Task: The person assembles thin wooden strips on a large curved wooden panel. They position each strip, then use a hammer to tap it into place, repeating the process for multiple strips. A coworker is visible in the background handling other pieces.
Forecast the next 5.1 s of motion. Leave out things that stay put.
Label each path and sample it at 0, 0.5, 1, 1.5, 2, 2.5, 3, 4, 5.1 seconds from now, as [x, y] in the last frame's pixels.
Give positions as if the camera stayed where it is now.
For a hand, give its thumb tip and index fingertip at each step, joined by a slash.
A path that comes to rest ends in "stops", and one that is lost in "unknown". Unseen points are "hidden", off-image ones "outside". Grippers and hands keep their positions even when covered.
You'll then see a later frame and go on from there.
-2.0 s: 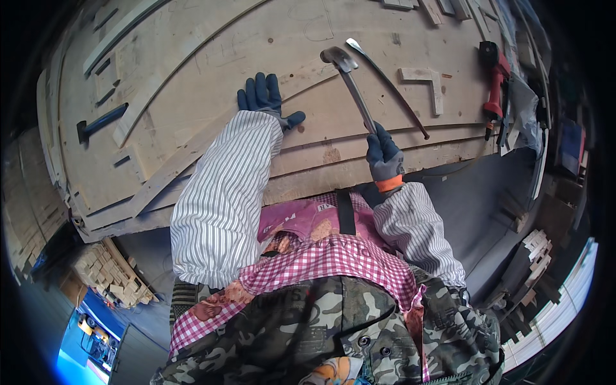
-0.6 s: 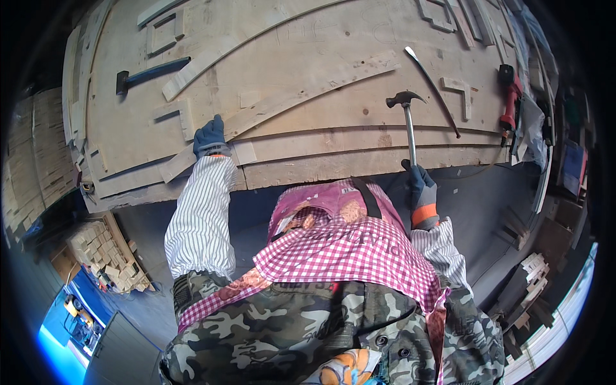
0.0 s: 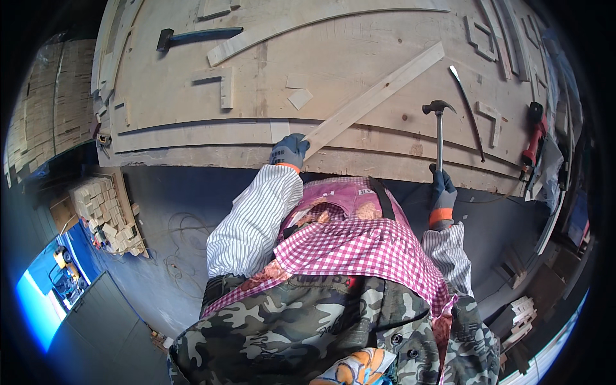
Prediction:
claw hammer with metal shaft: [440, 140] [432, 140] [424, 140] [426, 141] [432, 139] [441, 135] [436, 135] [436, 136] [440, 139]
pale knotted wooden strip: [371, 99] [367, 120] [367, 120] [367, 120] [374, 97] [360, 83] [367, 75] [368, 85] [358, 83]
small rectangular wood scrap: [280, 131] [212, 175] [274, 174] hidden hidden hidden hidden hidden hidden
left hand: [308, 140]/[303, 136] [240, 180]/[212, 174] [264, 161]/[259, 156] [301, 112]/[301, 87] [316, 174]/[304, 140] [298, 152]/[299, 149] [300, 154]/[294, 143] [320, 165]/[317, 164] [310, 164]/[285, 153]
right hand: [438, 168]/[435, 163] [432, 172]/[428, 168] [425, 176]/[421, 171] [423, 178]/[418, 173] [423, 171]/[418, 167] [427, 165]/[423, 161] [422, 161]/[417, 160] [425, 161]/[419, 159] [432, 162]/[424, 160]

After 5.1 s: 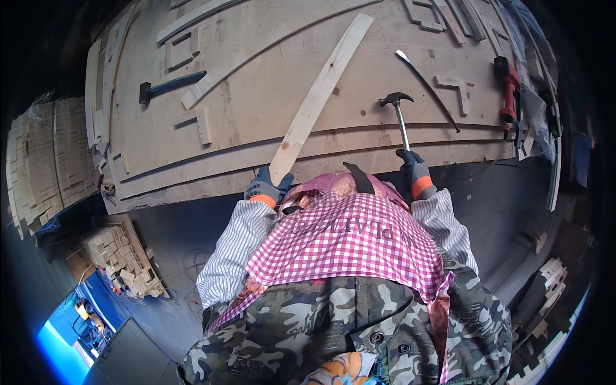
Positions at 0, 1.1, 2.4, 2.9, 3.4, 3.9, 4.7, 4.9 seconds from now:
claw hammer with metal shaft: [401, 123] hidden [419, 105] stops
pale knotted wooden strip: [320, 94] [339, 86] [398, 76] [404, 101] [346, 77] [309, 45] [327, 34] [326, 34]
pale thin wooden strip: [265, 40] [265, 40] [265, 40] [265, 40] [265, 40] [265, 40] [343, 32] [344, 32]
left hand: [290, 178]/[267, 174] [300, 166]/[307, 177] [195, 114]/[223, 110] [234, 125]/[254, 118] [211, 161]/[223, 152] [207, 122]/[182, 116] [219, 112]/[206, 91] [229, 120]/[210, 86]
right hand: [404, 148]/[397, 149] [381, 23]/[356, 30] [474, 81]/[470, 73] [479, 94]/[473, 74] [374, 67]/[364, 68] [331, 38]/[327, 47] [363, 121]/[355, 127] [369, 126]/[362, 129]

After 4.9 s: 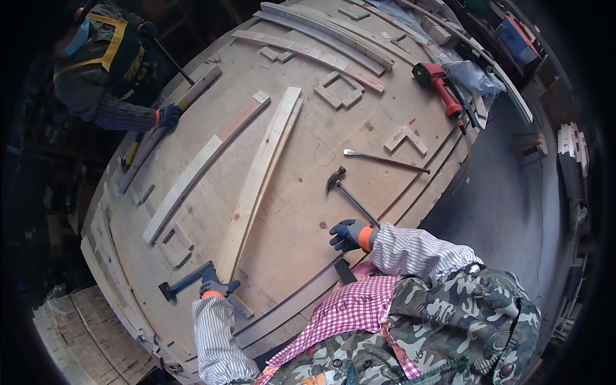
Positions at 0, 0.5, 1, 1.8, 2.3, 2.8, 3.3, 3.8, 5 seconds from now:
pale knotted wooden strip: [258, 171] [270, 196] [303, 161] [343, 114] [368, 16] stops
pale thin wooden strip: [267, 176] [302, 215] [354, 168] [409, 91] [396, 28] [396, 28] hidden hidden hidden
layered wooden strip with pinkish end: [202, 162] [202, 162] [202, 162] [202, 162] [202, 162] [202, 162] [202, 162] [201, 173] [295, 245]
left hand: [237, 283]/[209, 263] [288, 285]/[292, 275] [361, 220]/[358, 212] [383, 207]/[376, 203] [370, 205]/[363, 202] [352, 210]/[341, 208] [329, 230]/[290, 241] [338, 224]/[299, 238] [310, 229]/[316, 224]
right hand: [331, 228]/[329, 231] [317, 289]/[310, 280] [378, 240]/[373, 233] [441, 181]/[432, 176] [428, 37]/[429, 41] [395, 127]/[390, 129] [305, 120]/[297, 108] [270, 130]/[258, 113] [408, 248]/[400, 244]

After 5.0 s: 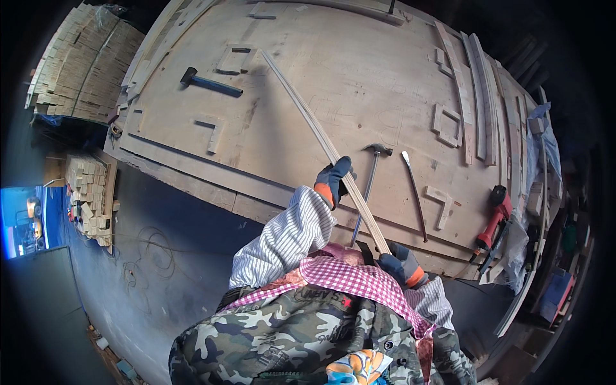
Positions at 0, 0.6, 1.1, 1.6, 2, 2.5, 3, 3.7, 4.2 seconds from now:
claw hammer with metal shaft: [369, 188] [369, 188] [381, 185] [444, 184] [454, 185] stops
red pry bar with flat tip: [417, 195] [417, 195] [417, 195] [417, 195] [417, 195] [409, 196] [429, 217] [410, 186] [410, 163]
layered wooden strip with pinkish end: [329, 149] [265, 152] [257, 163] [313, 158] [326, 159] [329, 166] stops
left hand: [345, 159]/[347, 164] [257, 148]/[267, 138] [262, 155]/[261, 151] [308, 146]/[310, 147] [329, 145]/[331, 147] [341, 154]/[343, 171] [353, 161]/[352, 172] [357, 162]/[357, 173] [359, 162]/[359, 171]
right hand: [382, 258]/[377, 251] [364, 226]/[371, 222] [372, 222]/[372, 224] [427, 223]/[426, 226] [445, 224]/[454, 219] [410, 235]/[416, 234] [447, 271]/[448, 263] [439, 231]/[443, 220] [453, 191]/[460, 192]

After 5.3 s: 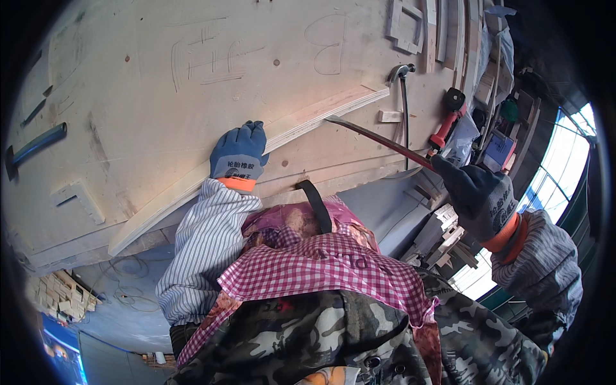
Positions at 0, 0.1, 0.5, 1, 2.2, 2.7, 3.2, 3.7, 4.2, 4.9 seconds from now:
red pry bar with flat tip: [385, 141] [388, 147] [401, 174] [406, 170] [408, 181] [442, 154] [447, 143] [427, 155] [419, 144] [443, 156]
layered wooden strip with pinkish end: [245, 152] [249, 151] [248, 134] [233, 114] [252, 117] [252, 115] [258, 117] [268, 132] [251, 99] [250, 115]
left hand: [262, 154]/[257, 125] [263, 156]/[258, 127] [266, 137]/[253, 109] [254, 119]/[237, 92] [273, 116]/[243, 96] [274, 106]/[253, 102] [278, 113]/[257, 101] [293, 126]/[268, 110] [281, 95]/[256, 78] [280, 110]/[258, 95]
right hand: [456, 187]/[442, 158] [456, 202]/[441, 167] [426, 209]/[421, 185] [418, 168]/[408, 151] [398, 200]/[400, 190] [451, 161]/[448, 145] [462, 136]/[455, 126] [439, 192]/[435, 173] [426, 151]/[419, 134] [450, 148]/[437, 128]

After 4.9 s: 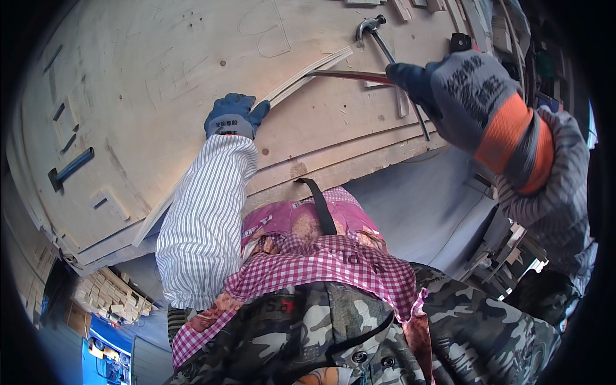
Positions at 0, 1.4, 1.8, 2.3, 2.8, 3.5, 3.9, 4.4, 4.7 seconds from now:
red pry bar with flat tip: [356, 75] [378, 72] [416, 46] [413, 71] [410, 63] [411, 52] [408, 60] [412, 97] [410, 60]
layered wooden strip with pinkish end: [243, 117] [249, 124] [254, 125] [253, 124] [252, 124] [253, 126] [259, 133] stops
left hand: [266, 106]/[248, 99] [271, 112]/[255, 105] [273, 112]/[255, 105] [271, 113]/[253, 106] [272, 114]/[254, 107] [273, 115]/[254, 107] [279, 124]/[262, 116] stops
right hand: [419, 80]/[394, 62] [467, 86]/[453, 66] [503, 78]/[488, 59] [488, 102]/[473, 82] [488, 83]/[470, 65] [476, 50]/[464, 37] [486, 70]/[469, 52] [475, 145]/[464, 121] [483, 77]/[469, 64]

